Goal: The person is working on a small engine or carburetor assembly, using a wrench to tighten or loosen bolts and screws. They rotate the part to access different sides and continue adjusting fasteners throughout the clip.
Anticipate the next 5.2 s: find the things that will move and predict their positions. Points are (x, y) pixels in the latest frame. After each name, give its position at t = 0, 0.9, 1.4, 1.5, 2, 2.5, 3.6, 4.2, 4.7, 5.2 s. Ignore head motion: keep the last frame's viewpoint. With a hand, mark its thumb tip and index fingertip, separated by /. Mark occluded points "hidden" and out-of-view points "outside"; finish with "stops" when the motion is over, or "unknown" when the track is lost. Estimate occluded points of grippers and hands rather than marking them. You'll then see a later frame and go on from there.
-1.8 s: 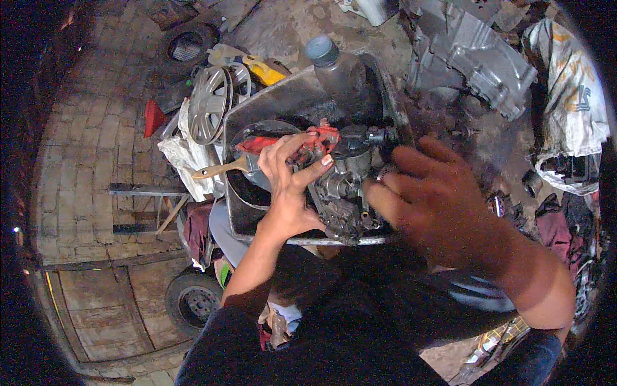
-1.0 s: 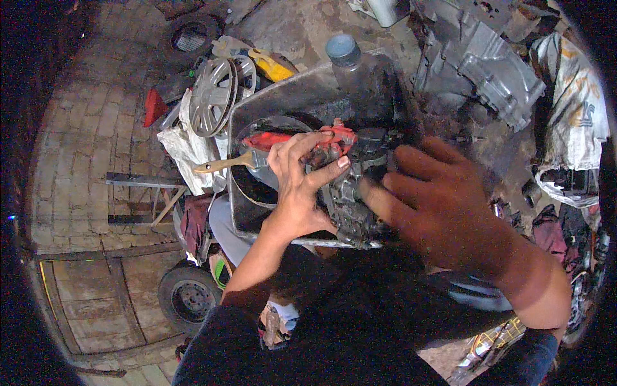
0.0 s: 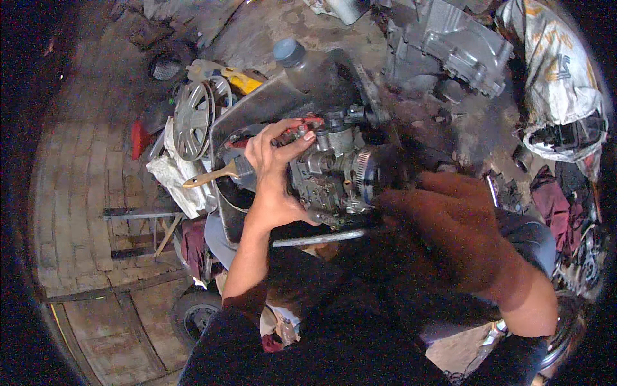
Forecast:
red and silver intake manifold with throttle body: (318, 159) (319, 167) (317, 170) (319, 169) (316, 168) (318, 170) (327, 165) (318, 162) (320, 169) (312, 179)
small metal wrench: hidden hidden hidden hidden hidden hidden (394, 193) (380, 196) (382, 238) (377, 264)
left hand: (325, 215)/(311, 136) (337, 203)/(313, 151) (335, 206)/(310, 159) (337, 208)/(314, 158) (335, 205)/(311, 158) (335, 207)/(312, 158) (338, 201)/(335, 139) (351, 208)/(335, 137) (351, 205)/(349, 165) (337, 205)/(347, 176)
right hand: (396, 227)/(385, 201) (384, 253)/(370, 224) (385, 260)/(368, 236) (388, 256)/(374, 229) (380, 259)/(364, 234) (375, 262)/(359, 236) (413, 213)/(407, 197) (399, 249)/(379, 222) (386, 257)/(383, 248) (376, 261)/(376, 263)

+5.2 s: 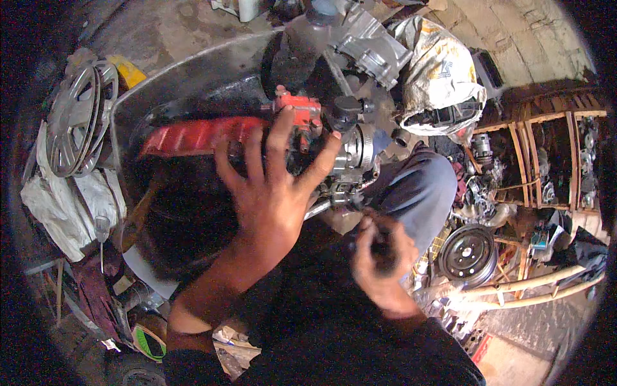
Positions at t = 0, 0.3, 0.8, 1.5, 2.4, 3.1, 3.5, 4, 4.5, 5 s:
small metal wrench: (367, 216) (362, 227) (377, 226) (351, 223) (358, 238) (361, 238) (367, 231) (366, 224) (364, 222) (341, 230)
left hand: (306, 175)/(337, 135) (305, 180)/(335, 143) (301, 181)/(329, 151) (296, 203)/(324, 161) (303, 207)/(327, 165) stops
right hand: (364, 215)/(367, 215) (359, 224)/(360, 220) (372, 227)/(380, 223) (355, 230)/(359, 233) (347, 221)/(356, 223) (351, 219)/(361, 224) (352, 220)/(362, 223) (365, 231)/(369, 222) (366, 226)/(368, 217) (340, 228)/(344, 224)

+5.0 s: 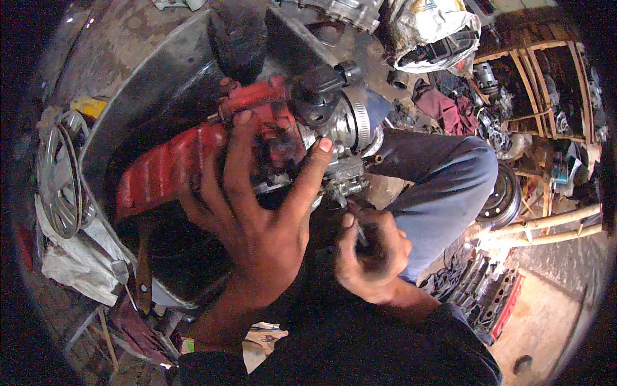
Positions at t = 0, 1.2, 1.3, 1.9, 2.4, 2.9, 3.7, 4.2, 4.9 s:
small metal wrench: (351, 217) (368, 210) (351, 206) (364, 205) (369, 202) (373, 206) (365, 201) (362, 182) (362, 177)
left hand: (299, 196)/(312, 147) (294, 195)/(309, 142) (293, 194)/(307, 142) (302, 187)/(318, 145) (302, 188)/(322, 146) (301, 195)/(318, 146) (298, 197)/(311, 143) (313, 202)/(310, 145) (325, 199)/(315, 137)
right hand: (349, 215)/(353, 210) (360, 220)/(370, 211) (345, 219)/(352, 211) (359, 203)/(364, 192) (352, 202)/(364, 211) (354, 206)/(366, 215) (382, 206)/(378, 201) (384, 207)/(384, 188) (373, 191)/(371, 179)

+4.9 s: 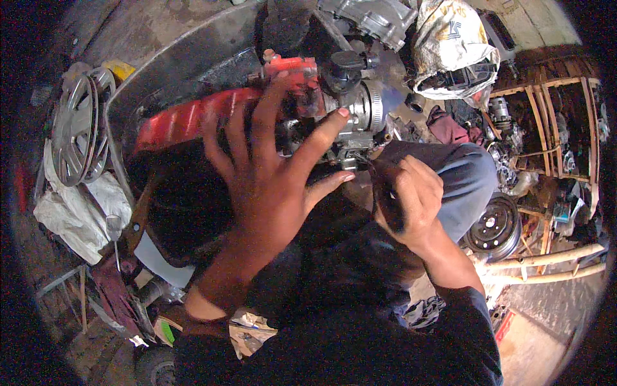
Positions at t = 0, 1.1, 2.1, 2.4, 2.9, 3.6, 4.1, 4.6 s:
red and silver intake manifold with throttle body: (284, 118) (273, 116) (269, 120) stops
small metal wrench: (371, 166) (353, 188) (330, 155) (329, 156) (326, 157) (337, 151) (338, 151) (329, 154)
left hand: (335, 182)/(336, 117) (330, 204)/(333, 169) (319, 173)/(317, 158) (317, 186)/(314, 169) (328, 184)/(322, 182) (325, 187)/(321, 174) (333, 182)/(324, 180) (322, 187)/(314, 187)
right hand: (379, 183)/(380, 167) (366, 199)/(369, 190) (416, 71)/(385, 74) (414, 69)/(382, 72) (419, 72)/(383, 75) (416, 72)/(384, 81) (410, 75)/(384, 82) (414, 73)/(385, 87)

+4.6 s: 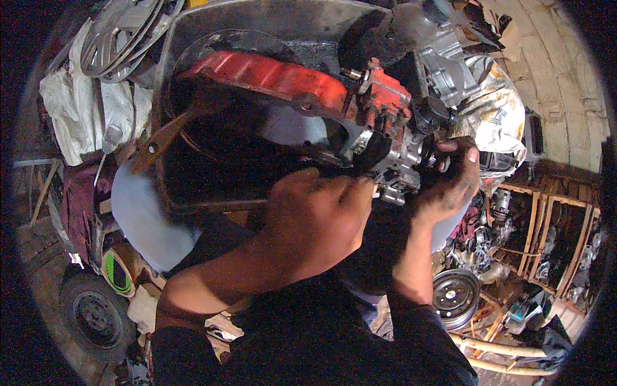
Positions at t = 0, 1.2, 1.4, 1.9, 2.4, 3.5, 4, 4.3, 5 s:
small metal wrench: (379, 178) (387, 174) (383, 176) (381, 174) (380, 165) (376, 161) (370, 170) (359, 171) (371, 169)
left hand: (357, 203)/(353, 200) (364, 202)/(372, 182) (363, 201)/(372, 182) (364, 193)/(367, 183) (363, 178)/(365, 174) (353, 173)/(360, 166) (356, 181)/(351, 179) (348, 183)/(340, 176) (342, 196)/(348, 184)
right hand: (474, 148)/(444, 145) (475, 146)/(443, 142) (475, 148)/(442, 141) (471, 144)/(434, 142) (472, 142)/(433, 141) (462, 137)/(429, 143) (461, 139)/(428, 144) (461, 139)/(428, 144) (465, 143)/(429, 143)

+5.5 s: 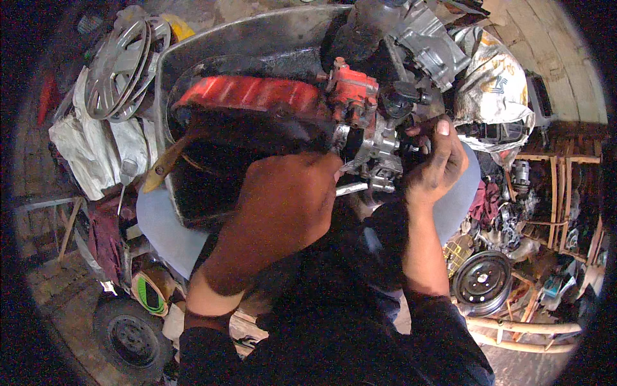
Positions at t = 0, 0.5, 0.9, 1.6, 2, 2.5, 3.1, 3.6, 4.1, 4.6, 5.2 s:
small metal wrench: (347, 167) (365, 164) (352, 163) (360, 172) (364, 166) (355, 168) (362, 173) (364, 191) (372, 219) (398, 201) (412, 170)
left hand: (333, 179)/(328, 174) (343, 195)/(343, 181) (336, 177)/(334, 174) (334, 193)/(336, 188) (342, 183)/(340, 177) (329, 188)/(331, 179) (340, 186)/(339, 182) (357, 203)/(358, 185) (351, 214)/(361, 195) (366, 153)/(398, 114) (391, 77)/(398, 75)
right hand: (444, 118)/(416, 130) (449, 117)/(416, 130) (446, 117)/(417, 128) (446, 114)/(416, 128) (446, 117)/(415, 127) (447, 116)/(415, 129) (446, 117)/(415, 127) (429, 216)/(416, 193) (380, 228)/(375, 220) (396, 204)/(401, 197) (418, 185)/(424, 175)

